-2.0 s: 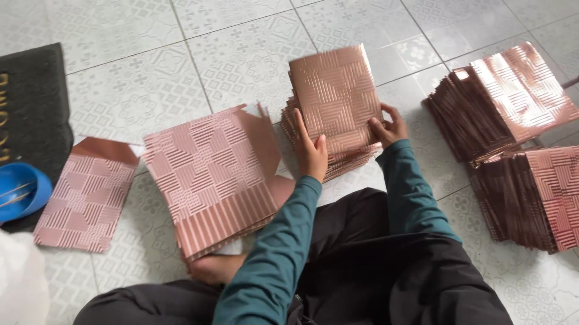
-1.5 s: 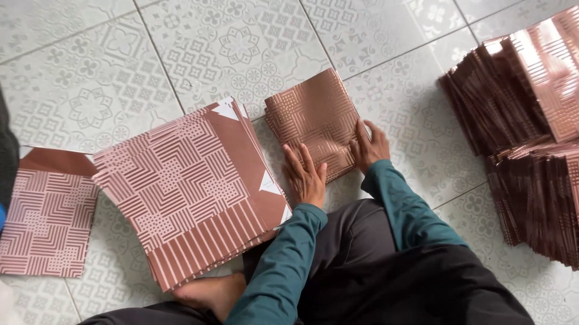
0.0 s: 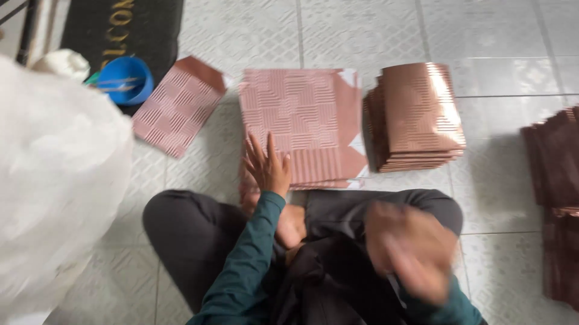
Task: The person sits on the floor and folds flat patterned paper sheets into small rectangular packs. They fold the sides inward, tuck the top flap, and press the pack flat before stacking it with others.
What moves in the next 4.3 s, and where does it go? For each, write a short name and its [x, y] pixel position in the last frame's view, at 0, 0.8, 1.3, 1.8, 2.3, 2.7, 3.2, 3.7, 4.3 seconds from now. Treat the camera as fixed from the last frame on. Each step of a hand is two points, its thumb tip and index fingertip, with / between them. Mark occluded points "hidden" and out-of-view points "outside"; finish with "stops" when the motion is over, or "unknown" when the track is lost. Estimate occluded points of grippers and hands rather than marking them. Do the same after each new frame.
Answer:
pink patterned paper sheet: [301, 125] [301, 125] [302, 123] [302, 122] [303, 122] [305, 121] [307, 119] [308, 120] [314, 91]
left hand: [290, 158]/[271, 134] [272, 164]/[244, 147] [274, 161]/[249, 147] [275, 161]/[250, 147] [274, 160]/[249, 146] [272, 160]/[249, 146] [262, 158]/[246, 142] [260, 138]/[258, 139] [261, 129]/[259, 129]
right hand: [393, 257]/[414, 243] [347, 192]/[365, 174] [349, 152]/[367, 137] [353, 148]/[365, 134] [358, 144]/[365, 141] [357, 136]/[369, 133] [363, 138]/[363, 142] [367, 126]/[366, 129] [364, 111]/[369, 97]

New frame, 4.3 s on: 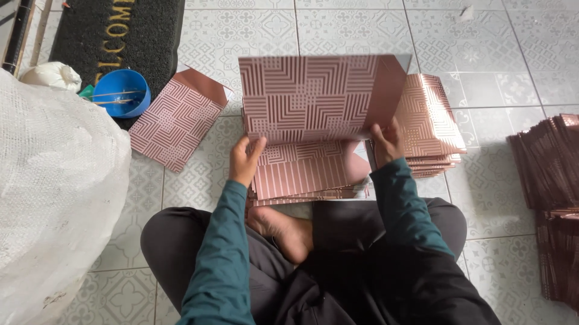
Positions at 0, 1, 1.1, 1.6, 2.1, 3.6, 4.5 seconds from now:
pink patterned paper sheet: [318, 101] [305, 128] [305, 128] [304, 127] [303, 128] [303, 138] [304, 145]
left hand: [265, 139]/[263, 139] [298, 168]/[289, 146] [299, 168]/[288, 146] [302, 170]/[289, 146] [294, 172]/[281, 149] [262, 173]/[249, 155] [313, 169]/[311, 148]
right hand: [371, 120]/[375, 107] [326, 168]/[335, 153] [326, 168]/[335, 153] [311, 174]/[318, 155] [329, 177]/[340, 153] [264, 182]/[271, 178] [313, 171]/[310, 160]

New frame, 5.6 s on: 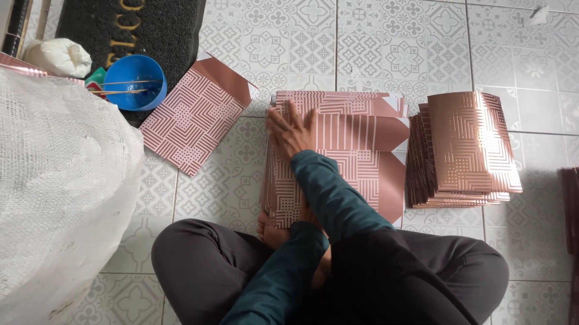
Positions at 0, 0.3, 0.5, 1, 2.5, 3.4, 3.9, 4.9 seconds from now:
pink patterned paper sheet: [337, 167] [338, 168] [338, 168] [337, 170] [336, 155] [337, 162] [334, 160] [338, 157]
left hand: [339, 208]/[337, 187] [342, 212]/[333, 193] [349, 200]/[345, 176] [350, 204]/[347, 181] [307, 165]/[297, 165] [305, 170]/[305, 151] [305, 177]/[301, 158] [294, 197]/[303, 171]
right hand: [270, 130]/[264, 115] [308, 127]/[306, 110] [364, 128]/[366, 113] [377, 104]/[395, 84] [366, 158]/[373, 156] [328, 159]/[317, 138] [310, 144]/[305, 120] [312, 147]/[307, 122]

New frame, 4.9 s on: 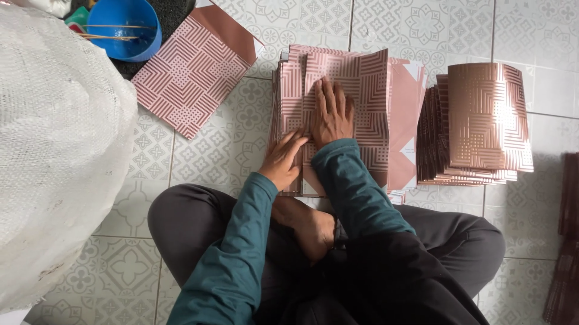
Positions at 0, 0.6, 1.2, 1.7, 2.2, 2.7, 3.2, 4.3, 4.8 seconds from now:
left hand: [296, 165]/[307, 138] [307, 162]/[305, 148] [311, 161]/[308, 140] [310, 159]/[308, 138] [328, 149]/[330, 124] [338, 132]/[335, 106] [342, 133]/[337, 105] [366, 137]/[375, 115] [367, 136]/[376, 114]
right hand: [320, 112]/[317, 83] [317, 110]/[318, 81] [315, 86]/[321, 61] [317, 165]/[318, 144] [316, 192]/[315, 178] [328, 126]/[334, 103] [355, 113]/[364, 89] [359, 159]/[360, 141] [364, 200]/[364, 184]

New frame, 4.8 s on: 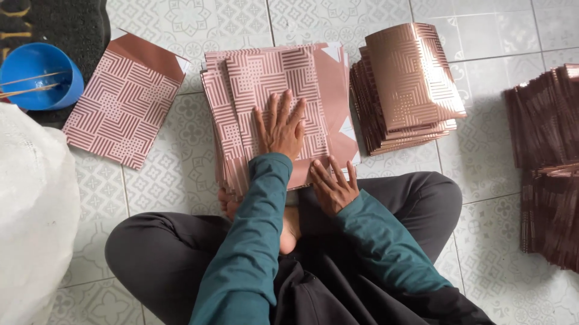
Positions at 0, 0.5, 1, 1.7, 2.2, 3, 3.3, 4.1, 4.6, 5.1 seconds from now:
pink patterned paper sheet: [278, 119] [278, 119] [279, 120] [281, 126] [277, 101] [296, 131] [294, 126] [322, 116] [318, 110] [306, 111]
left hand: [302, 123]/[304, 99] [315, 152]/[318, 127] [316, 152]/[315, 127] [308, 152]/[313, 139] [324, 183]/[295, 121] [266, 172]/[268, 175] [270, 157]/[271, 148] [280, 149]/[290, 145] [291, 159]/[294, 156] [283, 160]/[312, 155]
right hand: [315, 184]/[309, 169] [312, 188]/[310, 174] [328, 179]/[325, 163] [319, 168]/[313, 164] [332, 133]/[339, 138] [316, 178]/[321, 169] [322, 142]/[298, 104] [311, 174]/[305, 156] [303, 175]/[300, 173] [321, 179]/[323, 176]

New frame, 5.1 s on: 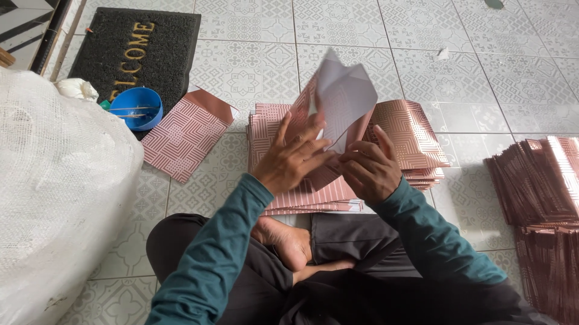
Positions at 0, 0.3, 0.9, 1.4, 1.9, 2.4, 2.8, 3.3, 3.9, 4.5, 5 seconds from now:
pink patterned paper sheet: [332, 122] [331, 129] [323, 124] [320, 125] [322, 132] [335, 156] stops
left hand: [313, 156]/[333, 154] [307, 164]/[310, 167] [324, 169]/[327, 160] [318, 172]/[322, 164] [291, 144]/[270, 125] [308, 154]/[309, 148] [303, 153]/[309, 148] [302, 150]/[309, 143] [301, 148]/[307, 143] stops
right hand: [339, 167]/[340, 165] [344, 162]/[336, 154] [331, 161]/[329, 158] [318, 172]/[321, 172] [330, 170]/[342, 168] [329, 150]/[328, 124] [325, 133]/[328, 130] [324, 129]/[327, 127] [305, 137]/[315, 134] [298, 142]/[309, 141] [326, 121]/[336, 118]

